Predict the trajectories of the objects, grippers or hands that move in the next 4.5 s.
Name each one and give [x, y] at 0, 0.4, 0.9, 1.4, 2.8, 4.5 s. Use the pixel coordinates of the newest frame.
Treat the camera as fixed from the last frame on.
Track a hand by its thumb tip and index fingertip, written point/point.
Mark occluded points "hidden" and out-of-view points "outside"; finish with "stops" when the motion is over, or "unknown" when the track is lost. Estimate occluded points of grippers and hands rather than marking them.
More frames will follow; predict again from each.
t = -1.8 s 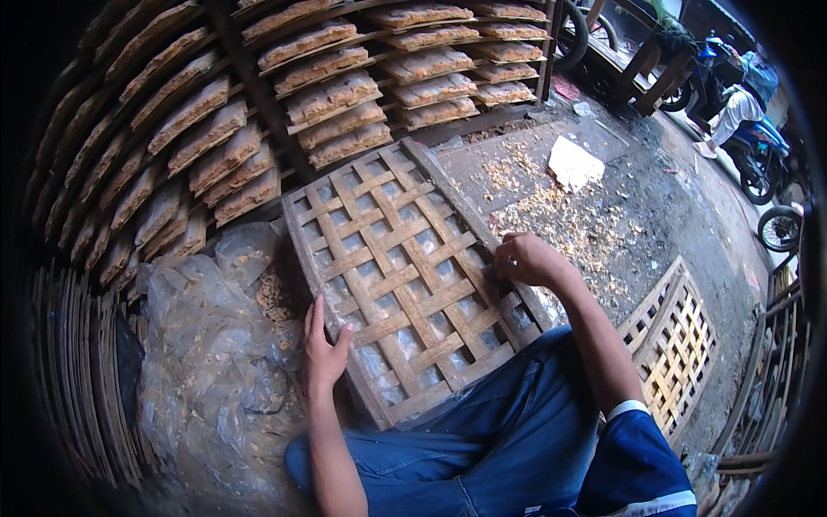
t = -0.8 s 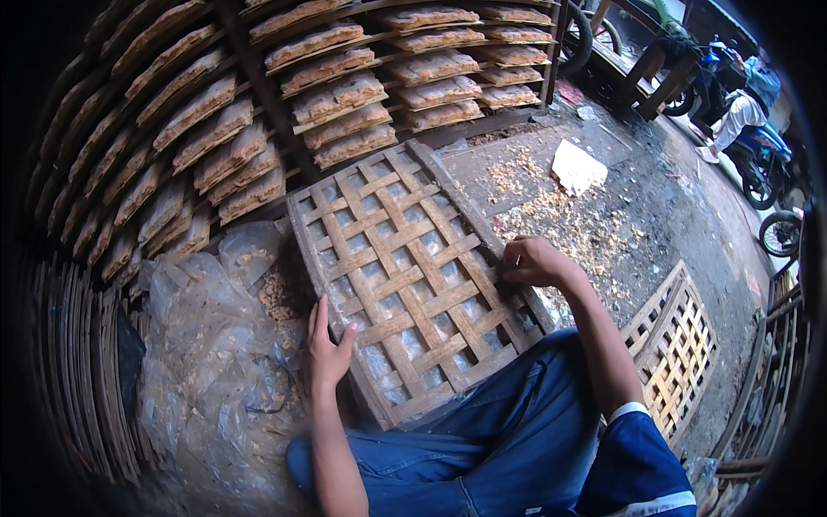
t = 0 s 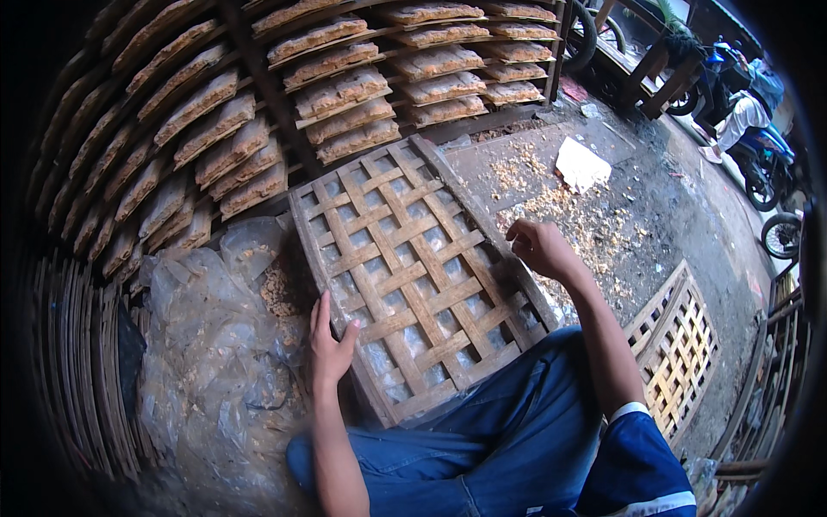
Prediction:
right hand: [519, 243]/[511, 238] [547, 234]/[552, 219] [509, 269]/[505, 261] [507, 267]/[512, 268] [487, 238]/[478, 220] [555, 230]/[559, 227]

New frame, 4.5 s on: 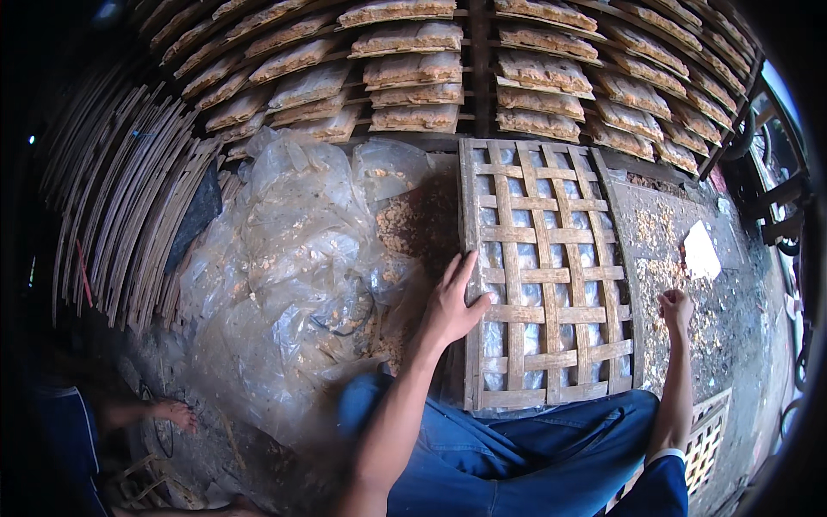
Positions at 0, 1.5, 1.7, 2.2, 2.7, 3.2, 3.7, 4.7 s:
left hand: [491, 294]/[472, 250] [484, 293]/[468, 249] [472, 283]/[467, 250] [476, 278]/[473, 246] [379, 242]/[378, 235] [484, 281]/[464, 241] [470, 290]/[452, 246] [479, 287]/[462, 243]
right hand: [660, 297]/[663, 295] [594, 269]/[601, 240] [550, 282]/[551, 252] [488, 284]/[483, 266] [394, 298]/[396, 266] [602, 269]/[620, 232] [581, 247]/[589, 214] [620, 276]/[635, 245]

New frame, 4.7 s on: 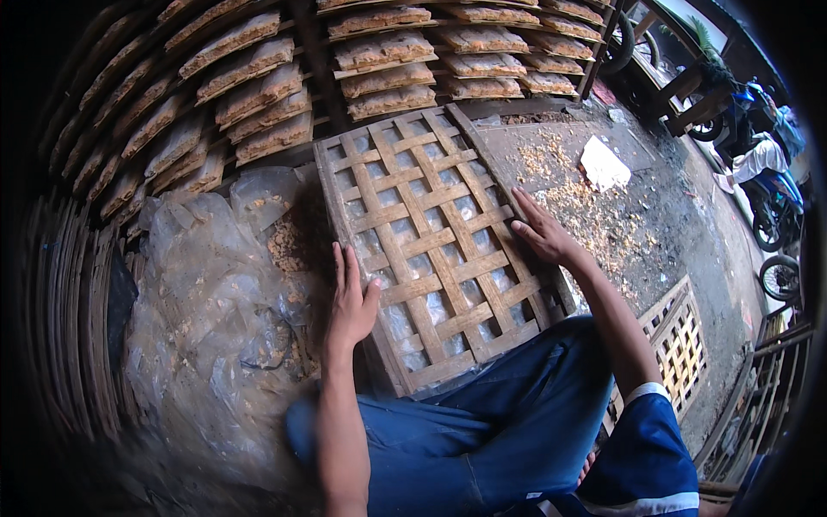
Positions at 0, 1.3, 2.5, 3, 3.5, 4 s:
translucent plastic sheet with crumbs: hidden hidden hidden [208, 401] [213, 403] [184, 380]
left hand: [376, 280]/[346, 244] [345, 264]/[311, 245] [351, 259]/[348, 261] [213, 324]/[202, 316] [178, 423]/[170, 425] [194, 335]/[188, 340]
right hand: [518, 218]/[526, 184] [518, 219]/[526, 199] [527, 223]/[526, 208] [523, 225]/[519, 212] [518, 225]/[516, 201] [526, 218]/[523, 202]

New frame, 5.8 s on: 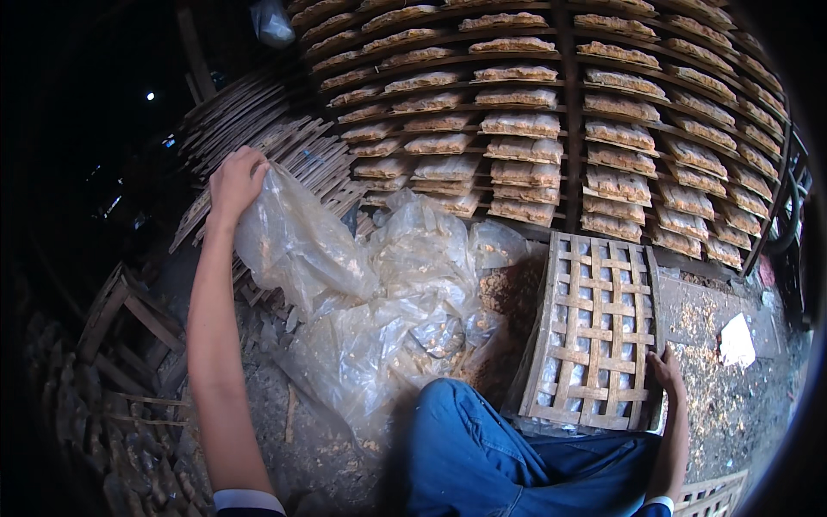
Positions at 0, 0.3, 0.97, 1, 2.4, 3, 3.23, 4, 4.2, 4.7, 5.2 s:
translucent plastic sheet with crumbs: [300, 246] [314, 250] [397, 324] [397, 328] [615, 270] [604, 324] [608, 330] [593, 336] stops
left hand: [264, 166]/[262, 164] [297, 173]/[293, 165] [407, 272]/[422, 231] [406, 283]/[421, 235] [627, 342]/[637, 341] [586, 422]/[598, 414] [577, 441]/[584, 429] [561, 342]/[549, 311] stops
right hand: [651, 356]/[662, 344] [653, 350]/[671, 331] [410, 263]/[406, 237] [411, 261]/[408, 242] [671, 318]/[670, 309] [652, 381]/[647, 371] [669, 386]/[658, 371] [623, 289]/[622, 275] [624, 286]/[621, 280] [632, 275]/[631, 274] [688, 301]/[693, 292]

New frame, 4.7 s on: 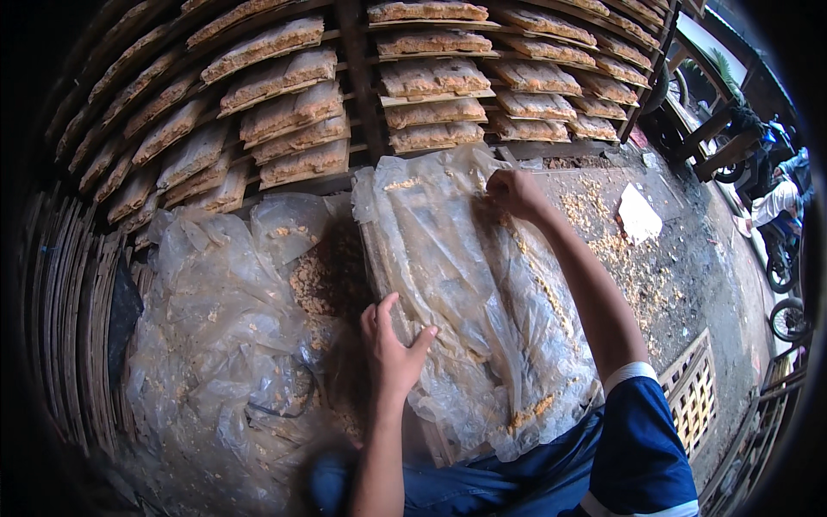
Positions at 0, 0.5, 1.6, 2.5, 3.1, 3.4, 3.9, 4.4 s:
left hand: [432, 330]/[395, 294] [428, 324]/[401, 298] [423, 321]/[414, 319] [421, 319]/[412, 317] [423, 317]/[414, 316] [413, 319]/[404, 317] [416, 320]/[406, 317] [421, 323]/[413, 319]
right hand: [493, 189]/[491, 188] [581, 198]/[583, 185] [490, 205]/[493, 200] [507, 224]/[500, 211] [521, 210]/[517, 201] [578, 198]/[582, 193] [543, 192]/[547, 180] [486, 193]/[490, 188]

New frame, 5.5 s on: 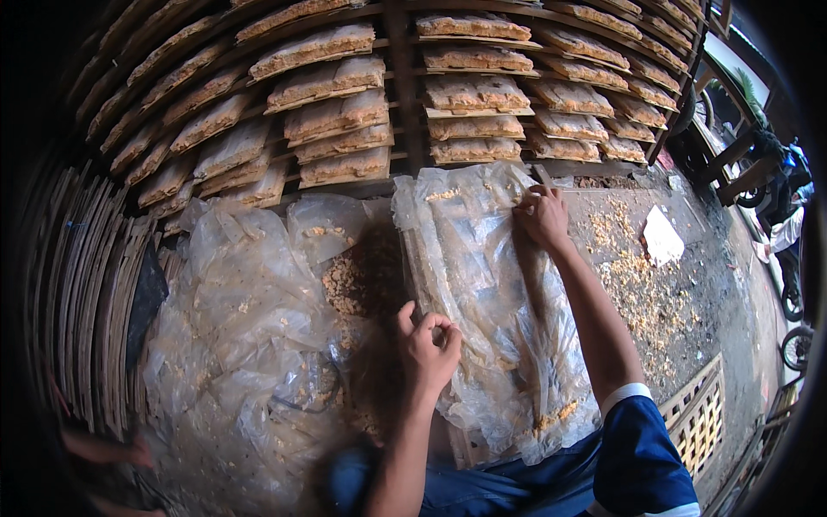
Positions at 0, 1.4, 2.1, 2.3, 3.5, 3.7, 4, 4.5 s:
translucent plastic sheet with crumbs: [494, 308] [526, 328] [519, 325] [520, 327] [522, 322] [522, 319] [516, 325] [514, 321]
left hand: [453, 330]/[445, 327] [500, 377]/[497, 358] [512, 447]/[513, 439] [510, 447]/[509, 443] [502, 445]/[502, 441] stops
right hand: [518, 212]/[522, 206] [544, 427]/[559, 396] [532, 433]/[529, 422] [539, 429]/[534, 419] [595, 409]/[618, 356] [531, 462]/[540, 409] [636, 372]/[660, 329] [639, 343]/[662, 310]

